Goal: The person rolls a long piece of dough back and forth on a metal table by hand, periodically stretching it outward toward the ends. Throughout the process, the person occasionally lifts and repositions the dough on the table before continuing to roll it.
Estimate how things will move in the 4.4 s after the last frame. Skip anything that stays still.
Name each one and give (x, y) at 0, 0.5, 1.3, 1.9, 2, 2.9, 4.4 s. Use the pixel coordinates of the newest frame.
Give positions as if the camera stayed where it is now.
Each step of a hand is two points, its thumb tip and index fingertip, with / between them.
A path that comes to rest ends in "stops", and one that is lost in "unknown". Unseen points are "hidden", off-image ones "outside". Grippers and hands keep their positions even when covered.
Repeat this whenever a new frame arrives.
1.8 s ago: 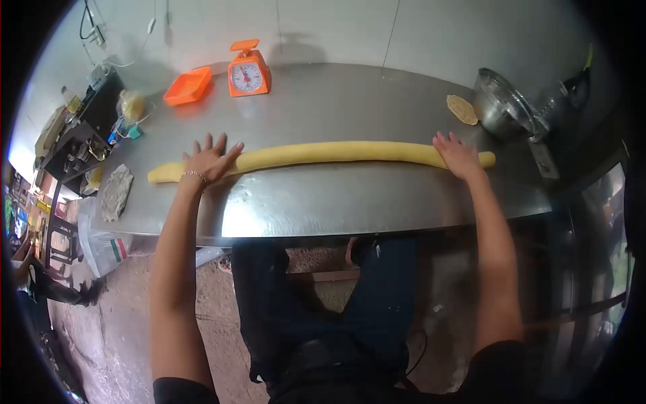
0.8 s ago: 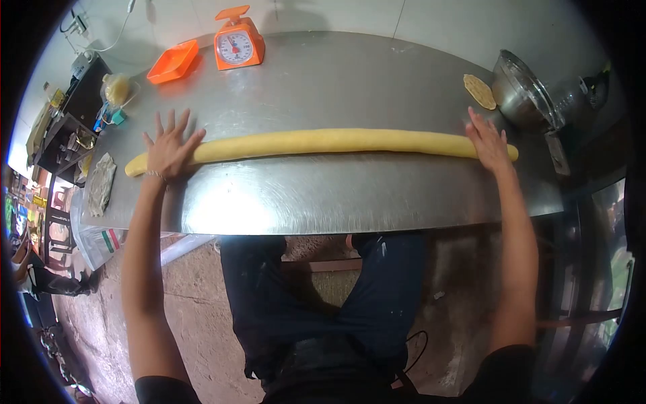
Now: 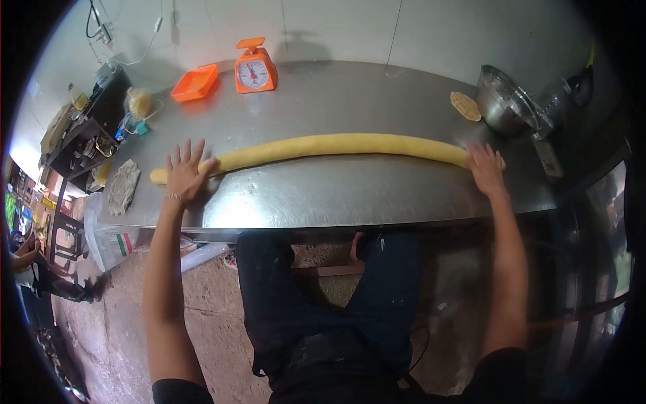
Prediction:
long yellow dough roll: (328, 143) (327, 191) (329, 150) (330, 143) (333, 146) (331, 141) (332, 157)
left hand: (214, 164)/(200, 141) (211, 234)/(188, 194) (210, 134)/(195, 114) (197, 182)/(180, 153) (199, 205)/(177, 167) (369, 140)/(344, 106) (368, 195)/(339, 150)
right hand: (464, 158)/(470, 142) (474, 216)/(489, 185) (461, 125)/(469, 110) (482, 174)/(490, 152) (484, 187)/(493, 163) (340, 139)/(353, 108) (329, 189)/(347, 147)

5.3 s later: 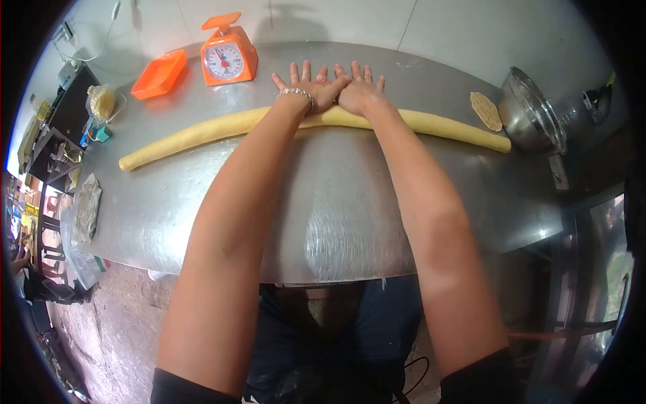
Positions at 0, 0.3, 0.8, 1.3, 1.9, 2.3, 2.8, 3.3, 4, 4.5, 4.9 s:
long yellow dough roll: (327, 117) (324, 136) (323, 209) (322, 167) (327, 179) (327, 248) (329, 174) (325, 150) (334, 231) (326, 196) (323, 169)
right hand: (321, 82)/(340, 65) (329, 120)/(341, 97) (330, 253)/(359, 198) (330, 135)/(339, 111) (335, 163)/(347, 137) (343, 296)/(369, 245) (343, 165)/(361, 128) unknown

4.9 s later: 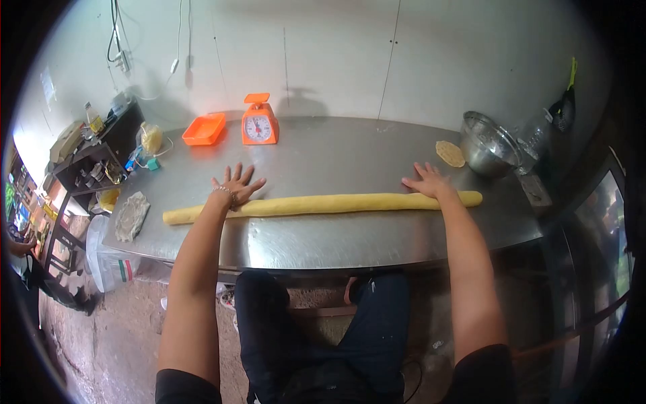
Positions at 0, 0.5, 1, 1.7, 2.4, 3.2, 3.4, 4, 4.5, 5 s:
long yellow dough roll: (325, 204) (329, 218) (325, 236) (327, 208) (325, 238) (317, 205) (316, 208) (322, 236) (330, 224) (336, 219)
left hand: (265, 184)/(252, 168) (246, 217)/(232, 196) (244, 229)/(231, 198) (243, 191)/(233, 175) (236, 248)/(219, 212) (226, 192)/(210, 176) (217, 209)/(204, 193) (210, 232)/(197, 206) (209, 200)/(208, 184) (356, 210)/(338, 188)
right hand: (402, 178)/(416, 162) (429, 207)/(437, 195) (436, 214)/(446, 200) (431, 181)/(439, 175) (450, 228)/(460, 210) (438, 186)/(448, 175) (451, 199)/(456, 192) (458, 221)/(468, 206) (446, 183)/(456, 180) (327, 203)/(344, 187)

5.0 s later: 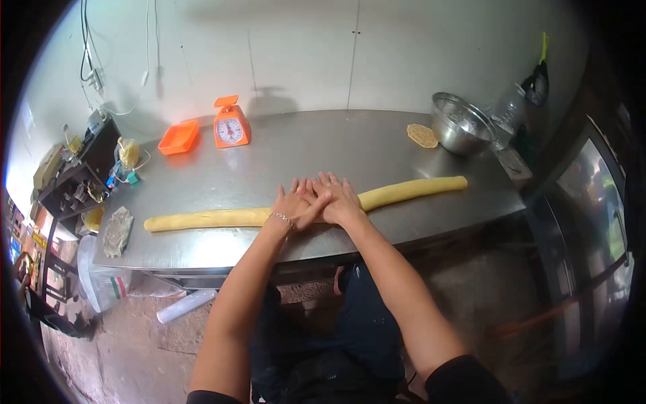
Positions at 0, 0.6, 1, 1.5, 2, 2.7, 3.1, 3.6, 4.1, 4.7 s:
long yellow dough roll: (313, 210) (311, 222) (309, 188) (309, 205) (308, 221) (307, 197) (307, 220) (303, 200) (307, 194) (303, 214)
left hand: (331, 198)/(311, 180) (347, 244)/(316, 206) (327, 153)/(308, 143) (335, 197)/(316, 176) (344, 233)/(317, 196) (331, 179)/(310, 164) (343, 248)/(318, 204) (333, 196)/(309, 165) (328, 178)/(301, 162) (331, 229)/(312, 194)
right hand: (302, 195)/(317, 178) (312, 238)/(327, 198) (299, 154)/(315, 141) (305, 195)/(320, 176) (308, 225)/(323, 193) (303, 177)/(317, 162) (309, 238)/(327, 198) (303, 191)/(317, 166) (303, 175)/(320, 157) (316, 223)/(328, 189)

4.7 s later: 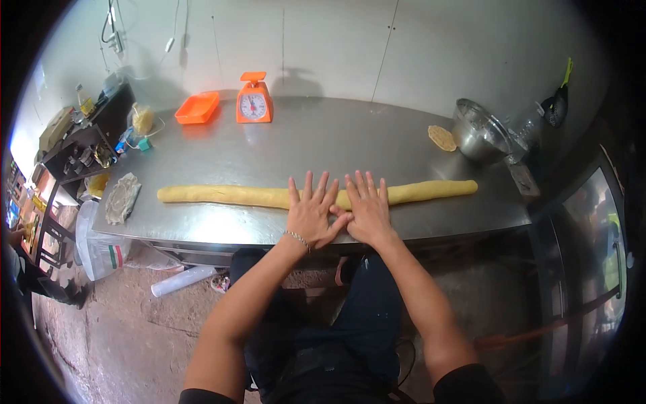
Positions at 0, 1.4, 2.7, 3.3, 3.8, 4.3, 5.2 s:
long yellow dough roll: (323, 199) (323, 194) (329, 203) (324, 163) (324, 174) (325, 198) (320, 167)
left hand: (350, 217)/(334, 179) (323, 214)/(314, 176) (296, 247)/(282, 197) (284, 141)/(269, 111) (278, 177)/(258, 154) (265, 229)/(248, 187) (245, 161)/(232, 145)
right hand: (334, 210)/(350, 176) (349, 206)/(368, 170) (380, 234)/(397, 194) (369, 137)/(384, 121) (387, 174)/(399, 157) unknown

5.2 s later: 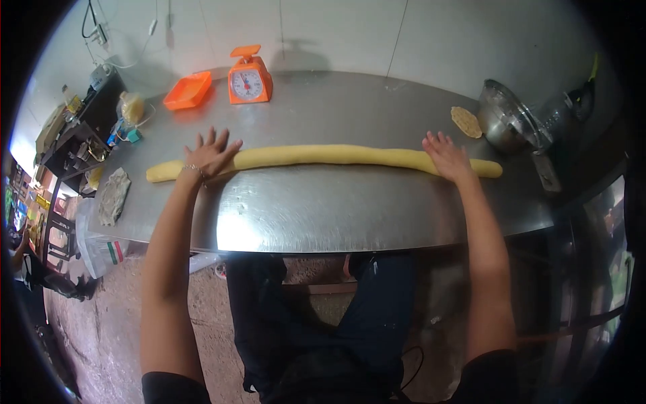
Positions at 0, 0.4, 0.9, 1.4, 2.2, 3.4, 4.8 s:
long yellow dough roll: (325, 154) (332, 185) (329, 179) (326, 150) (322, 196) (323, 163) (325, 158)
left hand: (237, 148)/(224, 130) (221, 219)/(203, 178) (216, 173)/(204, 147) (220, 131)/(210, 120) (204, 230)/(184, 191) (193, 184)/(182, 159) (196, 148)/(177, 136)
right hand: (422, 143)/(433, 133) (447, 216)/(463, 184) (440, 175)/(452, 155) (429, 133)/(438, 123) (460, 222)/(474, 191) (466, 179)/(473, 165) (460, 152)/(469, 141)

